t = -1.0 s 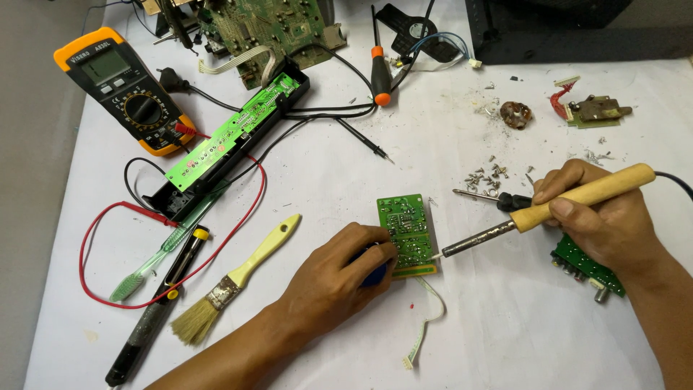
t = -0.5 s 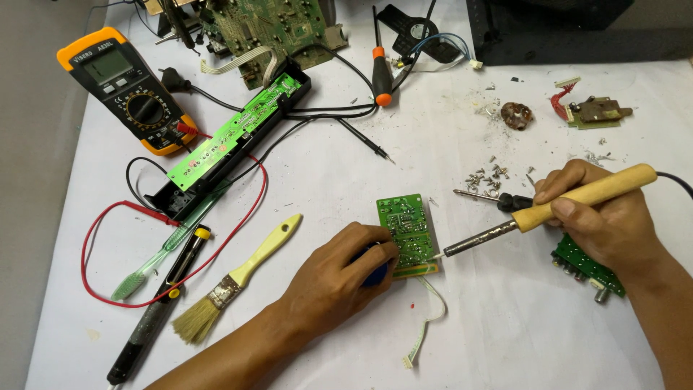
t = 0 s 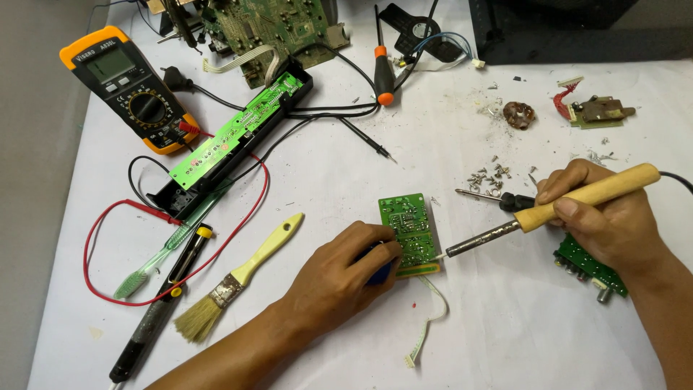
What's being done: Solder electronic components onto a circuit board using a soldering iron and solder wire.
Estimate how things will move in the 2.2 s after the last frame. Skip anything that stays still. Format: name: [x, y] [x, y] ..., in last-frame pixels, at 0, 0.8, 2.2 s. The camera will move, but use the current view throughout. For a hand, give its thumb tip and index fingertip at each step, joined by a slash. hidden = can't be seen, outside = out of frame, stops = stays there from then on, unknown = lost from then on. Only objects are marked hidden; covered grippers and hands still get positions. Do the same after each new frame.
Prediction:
left hand: [398, 257]/[394, 251] [400, 256]/[397, 253] [392, 248]/[385, 238]

